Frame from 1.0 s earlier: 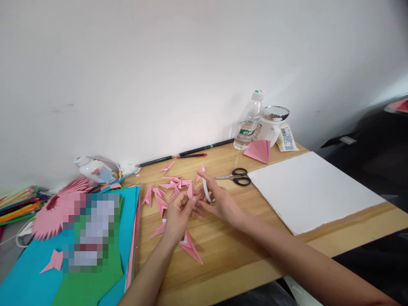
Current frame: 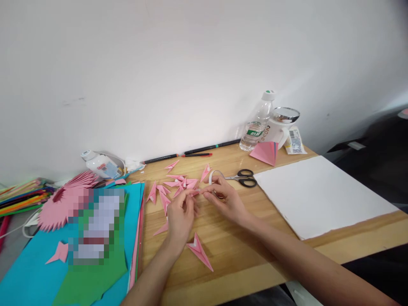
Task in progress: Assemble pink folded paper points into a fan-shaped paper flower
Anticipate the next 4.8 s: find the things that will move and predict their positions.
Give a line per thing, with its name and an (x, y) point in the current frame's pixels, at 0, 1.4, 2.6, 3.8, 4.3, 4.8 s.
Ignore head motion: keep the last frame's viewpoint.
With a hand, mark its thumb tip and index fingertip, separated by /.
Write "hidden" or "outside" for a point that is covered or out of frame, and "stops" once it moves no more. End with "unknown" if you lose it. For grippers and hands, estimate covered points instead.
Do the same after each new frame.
thin white tape roll: (216, 181) (214, 193) (222, 180) (220, 183) stops
pink folded paper point: (194, 193) (192, 196) (200, 195) (203, 197) (202, 197) (199, 194)
left hand: (193, 195)/(198, 192) (194, 202)/(197, 210) (202, 197)/(203, 194) (207, 198)/(207, 188) (208, 201)/(208, 189) (206, 199)/(203, 189)
right hand: (206, 193)/(199, 195) (204, 204)/(192, 196) (206, 197)/(208, 201) (208, 199)/(207, 199) (207, 199)/(207, 200) (206, 197)/(204, 197)

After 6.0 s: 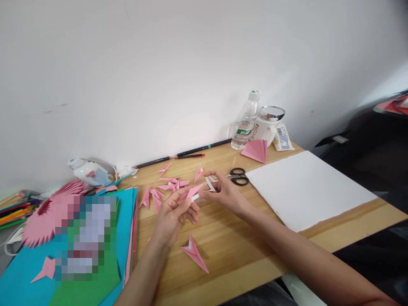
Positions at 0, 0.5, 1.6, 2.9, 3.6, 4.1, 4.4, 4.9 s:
thin white tape roll: (211, 184) (211, 189) (217, 178) (214, 182) (213, 186) stops
pink folded paper point: (194, 192) (193, 193) (188, 202) (192, 199) (194, 202) (194, 203) (194, 205) (192, 207)
left hand: (193, 200)/(194, 188) (196, 204)/(193, 187) (197, 206)/(198, 191) (195, 204)/(196, 195) (198, 205)/(199, 200) (201, 204)/(201, 203) stops
right hand: (200, 196)/(204, 180) (195, 198)/(194, 187) (197, 198)/(194, 198) (197, 198)/(202, 197) (200, 201)/(203, 200) (200, 201)/(202, 200) (200, 203)/(202, 204) (200, 206)/(200, 206)

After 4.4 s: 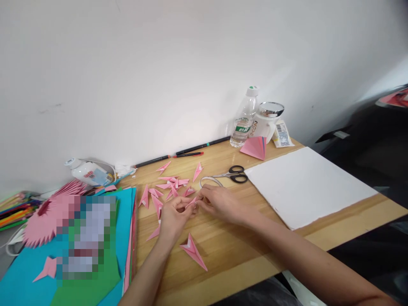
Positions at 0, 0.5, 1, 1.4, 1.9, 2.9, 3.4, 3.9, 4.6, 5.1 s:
thin white tape roll: (212, 185) (210, 186) (208, 187) (211, 183) (208, 186) (197, 193) (197, 194) (195, 193) (210, 168) (220, 175)
pink folded paper point: (192, 203) (191, 205) (189, 203) (191, 200) (188, 200) (174, 193) (176, 200) (174, 194) (158, 191) (141, 189)
left hand: (200, 203)/(196, 203) (199, 206)/(199, 204) (198, 202)/(197, 202) (196, 200)/(195, 198) (194, 199)/(193, 197) (181, 192)/(177, 180) (183, 194)/(182, 191) (182, 194)/(181, 192) (162, 185)/(166, 187) (143, 185)/(139, 182)
right hand: (199, 201)/(200, 203) (198, 204)/(199, 204) (196, 203)/(198, 206) (197, 195)/(198, 199) (198, 191)/(196, 196) (207, 186)/(192, 184) (208, 177)/(197, 183) (209, 179)/(197, 177) (217, 166)/(213, 163) (199, 192)/(187, 185)

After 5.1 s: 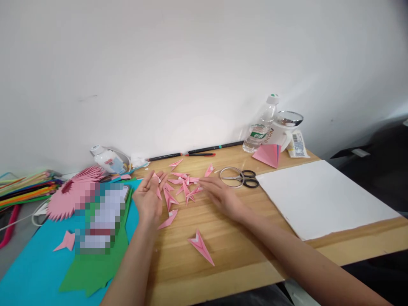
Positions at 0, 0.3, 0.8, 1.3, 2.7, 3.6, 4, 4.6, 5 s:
pink folded paper point: (156, 178) (158, 178) (171, 176) (190, 188) (201, 191) (203, 190) (203, 191) (203, 193) (203, 194)
pink folded paper point: (198, 190) (198, 195) (208, 181) (206, 189) (204, 199) (203, 200) (202, 202) stops
left hand: (159, 176)/(155, 172) (161, 174)/(159, 173) (175, 178)/(173, 174) (198, 189)/(196, 183) (207, 194)/(205, 200) (206, 196)/(203, 195) (206, 197)/(204, 196) stops
right hand: (210, 189)/(200, 181) (204, 194)/(199, 192) (208, 186)/(210, 186) (208, 195)/(207, 189) (207, 196)/(202, 196) (208, 199)/(203, 200) (207, 199)/(204, 202) (207, 200)/(206, 205) (206, 198)/(208, 207)

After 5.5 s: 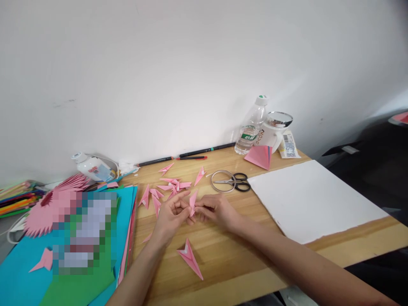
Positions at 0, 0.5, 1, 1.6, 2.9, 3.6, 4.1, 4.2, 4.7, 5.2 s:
left hand: (197, 208)/(193, 192) (196, 207)/(193, 203) (195, 210)/(193, 204) (196, 211)/(193, 206) (198, 215)/(194, 211) stops

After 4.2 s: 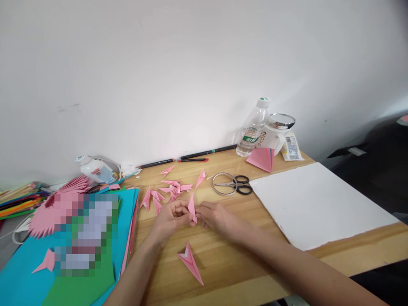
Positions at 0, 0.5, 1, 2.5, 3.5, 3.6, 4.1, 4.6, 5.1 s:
right hand: (199, 219)/(197, 224) (195, 213)/(197, 226) (195, 215)/(197, 227) (194, 217)/(198, 227) (197, 215)/(198, 227) (198, 216)/(199, 225) (197, 212)/(196, 224) (199, 208)/(195, 212) (200, 211)/(197, 214)

